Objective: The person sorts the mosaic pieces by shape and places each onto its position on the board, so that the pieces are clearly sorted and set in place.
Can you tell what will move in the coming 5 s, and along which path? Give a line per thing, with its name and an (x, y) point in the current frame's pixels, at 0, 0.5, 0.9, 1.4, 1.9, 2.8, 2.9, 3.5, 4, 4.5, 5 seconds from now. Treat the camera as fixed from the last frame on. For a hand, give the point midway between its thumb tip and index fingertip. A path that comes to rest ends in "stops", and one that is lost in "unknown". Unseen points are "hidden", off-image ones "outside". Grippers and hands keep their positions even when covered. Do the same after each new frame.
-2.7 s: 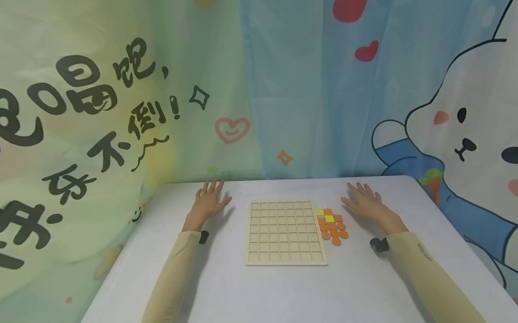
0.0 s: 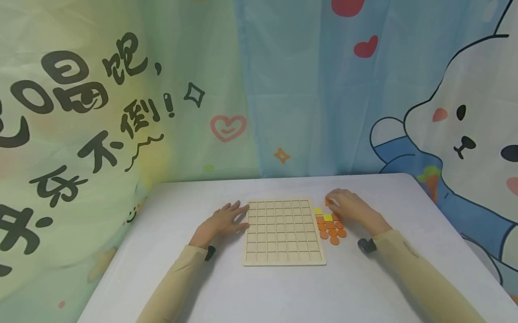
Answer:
orange square tile: (328, 202) (328, 202) (324, 202) (315, 207) (308, 216) stops
right hand: (332, 202) (332, 201) (329, 201) (319, 208) (312, 216) (313, 218) (313, 218) (314, 218) (314, 219) (317, 216) (325, 212)

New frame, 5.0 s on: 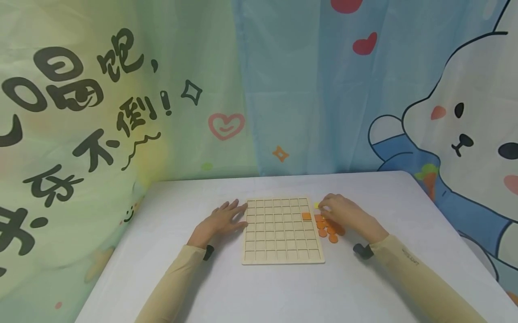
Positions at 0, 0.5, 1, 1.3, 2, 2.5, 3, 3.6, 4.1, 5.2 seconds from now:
yellow square tile: (318, 205) (319, 204) (319, 205) (319, 205) (315, 205) (309, 208) (299, 214) stops
right hand: (324, 210) (325, 205) (326, 205) (326, 205) (321, 205) (316, 208) (306, 215) (304, 216) (305, 217) (315, 211)

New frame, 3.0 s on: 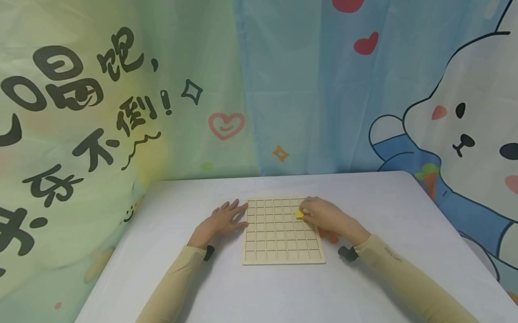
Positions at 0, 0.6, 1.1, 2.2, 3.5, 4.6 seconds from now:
right hand: (306, 215) (304, 216) (305, 217) (316, 211) (330, 210) (329, 209)

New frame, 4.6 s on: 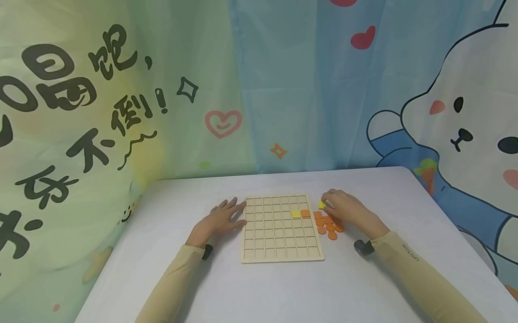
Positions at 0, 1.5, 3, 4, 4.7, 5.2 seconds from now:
yellow square tile: (321, 205) (303, 207) (286, 214) stops
right hand: (327, 206) (308, 208) (292, 213) (293, 212) (304, 208) (319, 215)

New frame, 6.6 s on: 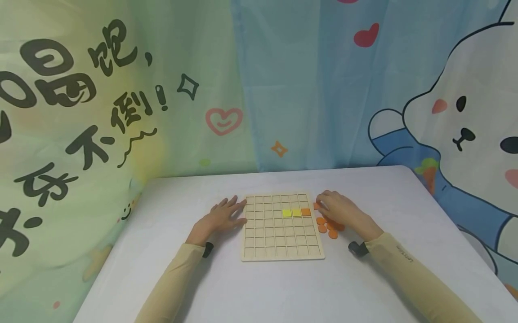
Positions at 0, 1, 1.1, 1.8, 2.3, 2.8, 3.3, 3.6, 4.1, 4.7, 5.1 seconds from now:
orange square tile: (316, 206) (310, 205) (309, 206) (293, 211) (282, 214) (277, 214) stops
right hand: (323, 206) (314, 206) (313, 206) (298, 211) (289, 213) (284, 214) (284, 214) (284, 214) (297, 210) (330, 209) (336, 211)

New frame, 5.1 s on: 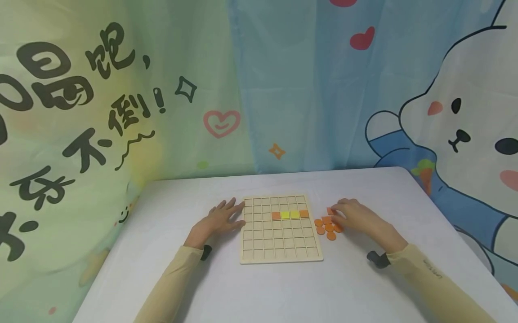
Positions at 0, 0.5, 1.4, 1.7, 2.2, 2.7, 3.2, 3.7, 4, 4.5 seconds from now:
orange square tile: (331, 211) (327, 205) (327, 206) (326, 206) (322, 206) (316, 206) (308, 207) (299, 210) (293, 211) (286, 212)
right hand: (334, 212) (333, 206) (332, 206) (332, 206) (327, 207) (321, 207) (313, 208) (304, 210) (299, 210) (292, 210)

